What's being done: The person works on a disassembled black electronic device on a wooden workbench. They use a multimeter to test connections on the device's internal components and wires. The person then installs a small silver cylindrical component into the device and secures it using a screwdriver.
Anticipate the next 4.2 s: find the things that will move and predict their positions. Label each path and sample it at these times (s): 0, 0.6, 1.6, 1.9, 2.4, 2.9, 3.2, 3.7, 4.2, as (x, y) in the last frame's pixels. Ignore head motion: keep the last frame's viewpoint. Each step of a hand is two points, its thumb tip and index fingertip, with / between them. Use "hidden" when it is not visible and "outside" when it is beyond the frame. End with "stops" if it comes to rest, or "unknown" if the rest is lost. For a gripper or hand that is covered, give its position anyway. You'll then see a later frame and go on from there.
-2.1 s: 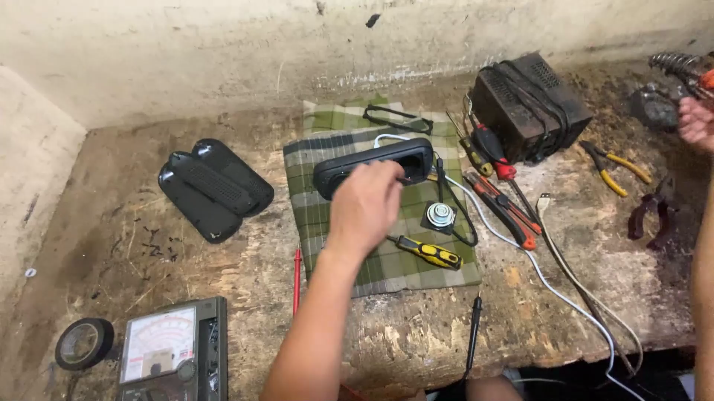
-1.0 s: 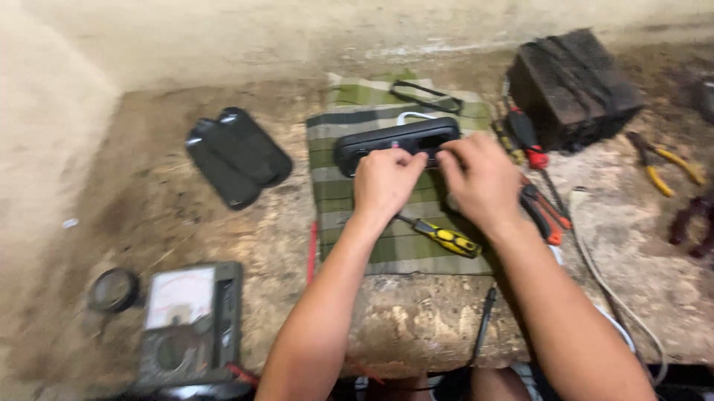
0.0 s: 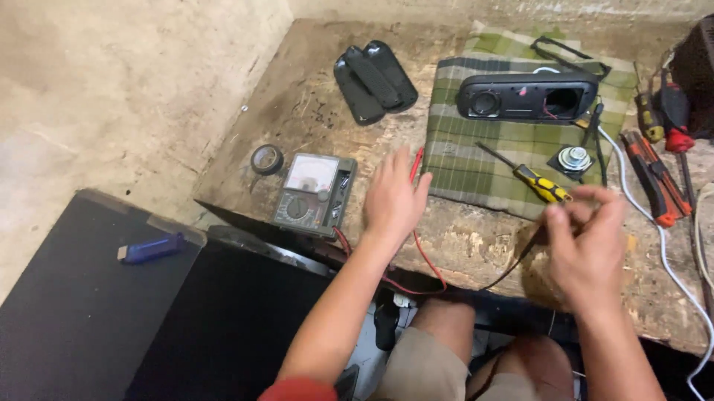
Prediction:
grey analog multimeter: (316, 194) (316, 194) (316, 194) (316, 194) (316, 194) (326, 191) (337, 184) (452, 46) (448, 51)
red test probe with lead: (416, 165) (415, 143) (536, 111) (532, 122) hidden hidden hidden hidden hidden
black test probe with lead: (563, 209) (606, 99) (584, 112) (568, 125) (587, 123) (586, 128) (593, 122) (614, 118) (612, 110)
left hand: (430, 173)/(406, 145) (417, 159)/(413, 132) (531, 117)/(537, 111) (532, 126)/(530, 124) (496, 76)/(504, 71) (348, 185)/(285, 162) (350, 172)/(300, 160) (469, 33)/(428, 30) outside/(424, 5)
right hand: (550, 209)/(575, 193) (611, 92)/(610, 85) (586, 111)/(588, 108) (568, 121)/(569, 127) (572, 118)/(579, 119) (588, 94)/(587, 96) (601, 91)/(594, 91) (616, 98)/(628, 94) (604, 100)/(633, 74)

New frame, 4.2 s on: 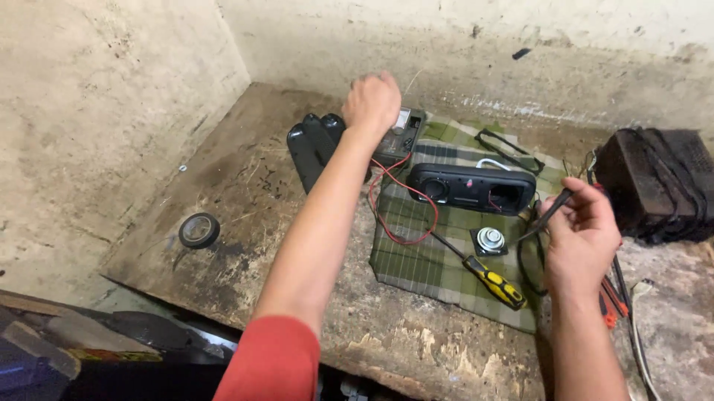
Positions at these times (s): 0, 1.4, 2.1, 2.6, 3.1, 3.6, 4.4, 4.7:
red test probe with lead: hidden (491, 201) (475, 213) (481, 215) (476, 214) (474, 213) stops
black test probe with lead: (551, 211) (581, 218) (545, 214) (544, 215) (544, 215) (545, 215) (553, 210) (553, 215)
left hand: (384, 71)/(378, 91) (492, 202)/(504, 189) (479, 218)/(478, 212) (487, 218)/(486, 215) (485, 214)/(484, 213) (483, 215)/(481, 213) stops
right hand: (544, 202)/(567, 182) (560, 202)/(549, 209) (527, 207)/(519, 210) (525, 206)/(517, 209) (523, 207)/(515, 210) (526, 205)/(518, 207) (538, 196)/(534, 181) (555, 207)/(550, 172)

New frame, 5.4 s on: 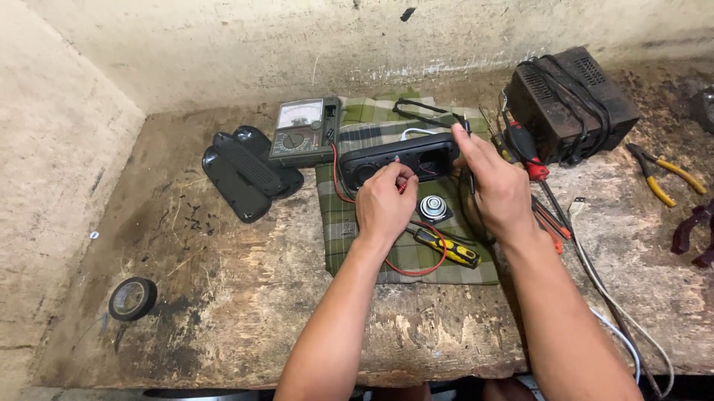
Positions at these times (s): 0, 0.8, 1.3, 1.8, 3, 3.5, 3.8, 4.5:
black test probe with lead: (470, 162) (500, 162) (492, 158) (482, 172) (445, 180) (442, 174) (440, 174) (441, 169)
right hand: (474, 159)/(454, 127) (504, 146)/(502, 110) (495, 147)/(505, 107) (470, 162)/(453, 142) (439, 181)/(444, 175) (439, 174)/(445, 172) (439, 172)/(444, 171) (437, 164)/(441, 170)

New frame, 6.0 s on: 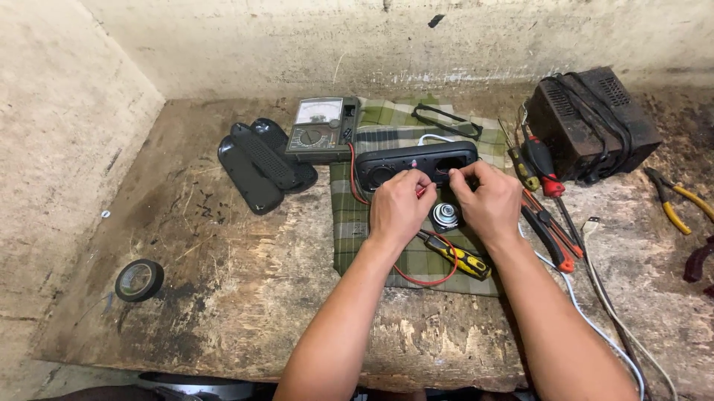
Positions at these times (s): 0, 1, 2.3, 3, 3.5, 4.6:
red test probe with lead: (421, 192) (406, 189) (453, 181) (415, 169) (399, 186) (402, 208)
black test probe with lead: (460, 176) (471, 174) (469, 173) (478, 200) (484, 184) (489, 220)
left hand: (431, 187)/(427, 191) (398, 170)/(401, 169) (441, 186)/(441, 174) (415, 177)/(419, 166) (391, 173)/(412, 159) (421, 216)/(430, 209)
right hand: (455, 171)/(461, 178) (465, 171)/(462, 163) (476, 164)/(471, 169) (456, 211)/(453, 185) (489, 178)/(483, 151) (462, 218)/(461, 216)

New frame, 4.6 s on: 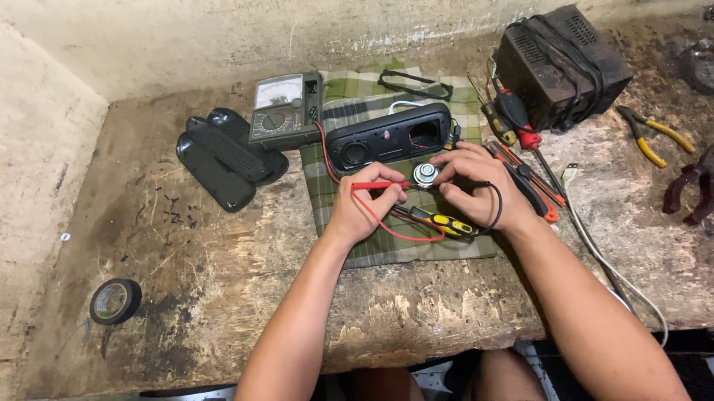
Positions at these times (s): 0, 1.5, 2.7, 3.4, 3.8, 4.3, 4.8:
red test probe with lead: (377, 185) (382, 185) (382, 185) (377, 211) (425, 256) (445, 217) (424, 211)
black test probe with lead: (466, 184) (464, 179) (465, 179) (436, 200) stops
small silver speaker driver: (425, 174) (425, 174) (425, 174) (440, 179) (457, 167) (432, 175) (403, 174)
orange and black utility knife: (532, 193) (532, 193) (532, 193) (532, 193) (532, 193) (532, 193) (501, 155)
left hand: (397, 190)/(406, 181) (400, 192)/(407, 183) (399, 192)/(407, 184) (414, 199)/(416, 192) (461, 280)/(470, 252) (452, 223)/(410, 147) (414, 191)/(396, 143)
right hand: (439, 186)/(438, 183) (441, 183)/(438, 182) (440, 184)/(437, 182) (425, 195)/(420, 165) (442, 169)/(446, 156) (437, 185)/(434, 157) (498, 165)/(509, 155)

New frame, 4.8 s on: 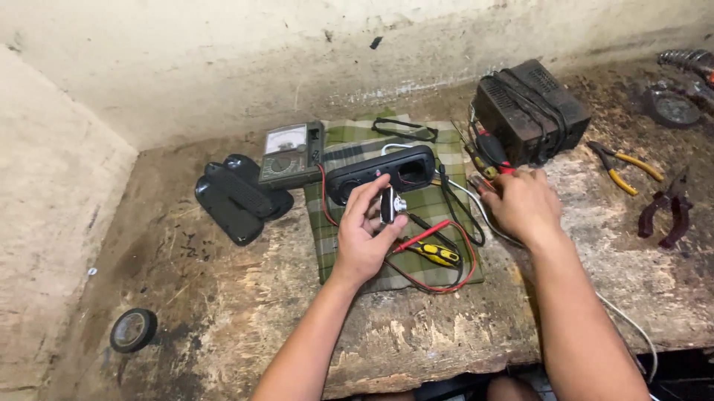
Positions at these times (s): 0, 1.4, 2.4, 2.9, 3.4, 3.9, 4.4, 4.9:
small silver speaker driver: (393, 205) (386, 188) (392, 190) (392, 192) (394, 193) (393, 191) stops
orange and black utility knife: (486, 187) (416, 185) (409, 182) (401, 184) (403, 184) (399, 183) (401, 182) (470, 197)
left hand: (405, 220)/(387, 179) (371, 176)/(382, 174) stops
right hand: (486, 196)/(496, 187) (411, 183)/(408, 176) (412, 181)/(408, 172) (405, 187)/(402, 178) (408, 184)/(403, 175) (406, 188)/(403, 178) (407, 187)/(401, 177) (402, 184)/(398, 169)

